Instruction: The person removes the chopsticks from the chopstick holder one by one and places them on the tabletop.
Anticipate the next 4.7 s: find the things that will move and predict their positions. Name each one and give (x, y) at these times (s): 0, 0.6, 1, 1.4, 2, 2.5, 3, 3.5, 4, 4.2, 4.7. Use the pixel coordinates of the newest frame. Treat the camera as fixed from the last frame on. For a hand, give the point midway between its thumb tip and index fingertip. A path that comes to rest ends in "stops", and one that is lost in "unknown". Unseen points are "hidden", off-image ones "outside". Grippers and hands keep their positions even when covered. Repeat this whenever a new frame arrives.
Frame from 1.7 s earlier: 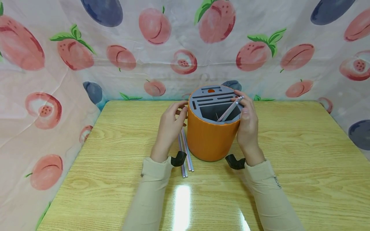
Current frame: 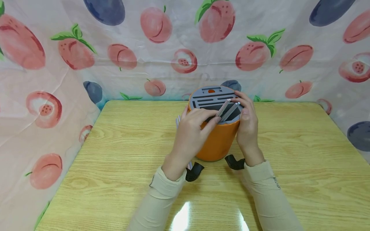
pink chopstick: (222, 110) (198, 103) (178, 99) (149, 99) (167, 106) (174, 120) (175, 133) (177, 146) (178, 151) stops
left hand: (221, 117) (205, 106) (183, 96) (154, 94) (169, 94) (176, 104) (176, 115) (175, 123) (177, 126) (178, 124) (186, 116)

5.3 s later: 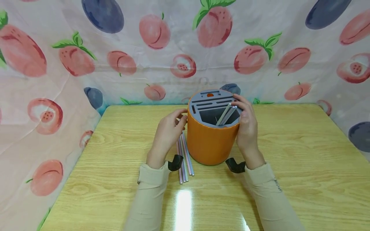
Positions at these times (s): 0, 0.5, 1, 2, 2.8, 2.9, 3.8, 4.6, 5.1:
green chopstick: (223, 115) (223, 115) (223, 115) (223, 115) (213, 109) (210, 109) (130, 101) (157, 116) (161, 120)
left hand: (189, 113) (190, 108) (198, 110) (216, 121) (217, 118) (215, 116) (124, 94) (156, 100) (161, 105)

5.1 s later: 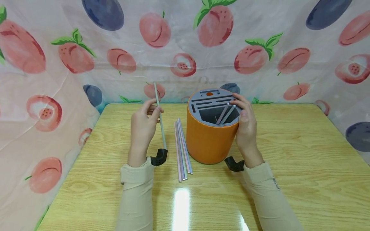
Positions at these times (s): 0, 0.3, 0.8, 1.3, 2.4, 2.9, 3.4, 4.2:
green chopstick: (161, 119) (163, 126) (167, 132) (170, 138) (175, 151) (177, 153) stops
left hand: (162, 104) (163, 106) (165, 111) (168, 115) (174, 126) (179, 129) (182, 127) (188, 115)

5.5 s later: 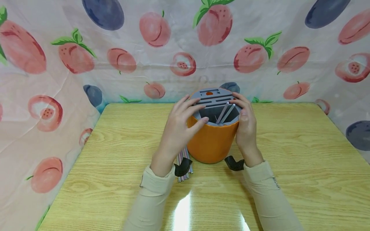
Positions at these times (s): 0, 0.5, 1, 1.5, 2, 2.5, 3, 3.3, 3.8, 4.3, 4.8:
purple chopstick: (223, 113) (223, 113) (219, 112) (203, 106) (193, 103) (183, 104) (168, 105) (156, 106) (178, 109) (177, 111) (170, 115)
left hand: (208, 114) (224, 125) (218, 120) (208, 112) (199, 107) (183, 102) (167, 101) (156, 102) (179, 102) (179, 100) (172, 100)

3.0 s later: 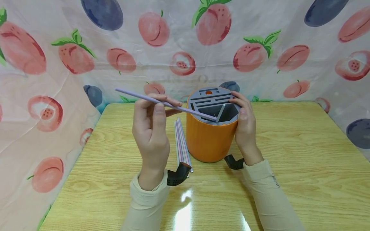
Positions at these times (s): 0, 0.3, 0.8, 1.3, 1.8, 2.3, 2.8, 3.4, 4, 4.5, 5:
purple chopstick: (166, 105) (154, 105) (176, 108) (175, 111) (169, 114) (168, 120) (169, 128) (169, 132) (171, 142) (174, 148) (174, 152)
left hand: (165, 100) (154, 101) (178, 102) (177, 100) (171, 100) (170, 103) (170, 109) (165, 108) (171, 119) (175, 128) (176, 132)

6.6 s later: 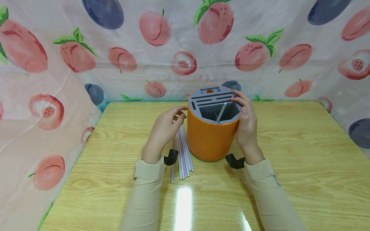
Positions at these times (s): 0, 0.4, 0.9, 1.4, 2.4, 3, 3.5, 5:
blue chopstick: (221, 112) (221, 112) (221, 112) (221, 112) (200, 102) (172, 101) (143, 101) (170, 123)
left hand: (187, 112) (189, 105) (210, 115) (221, 119) (208, 111) (181, 98) (149, 95) (175, 109)

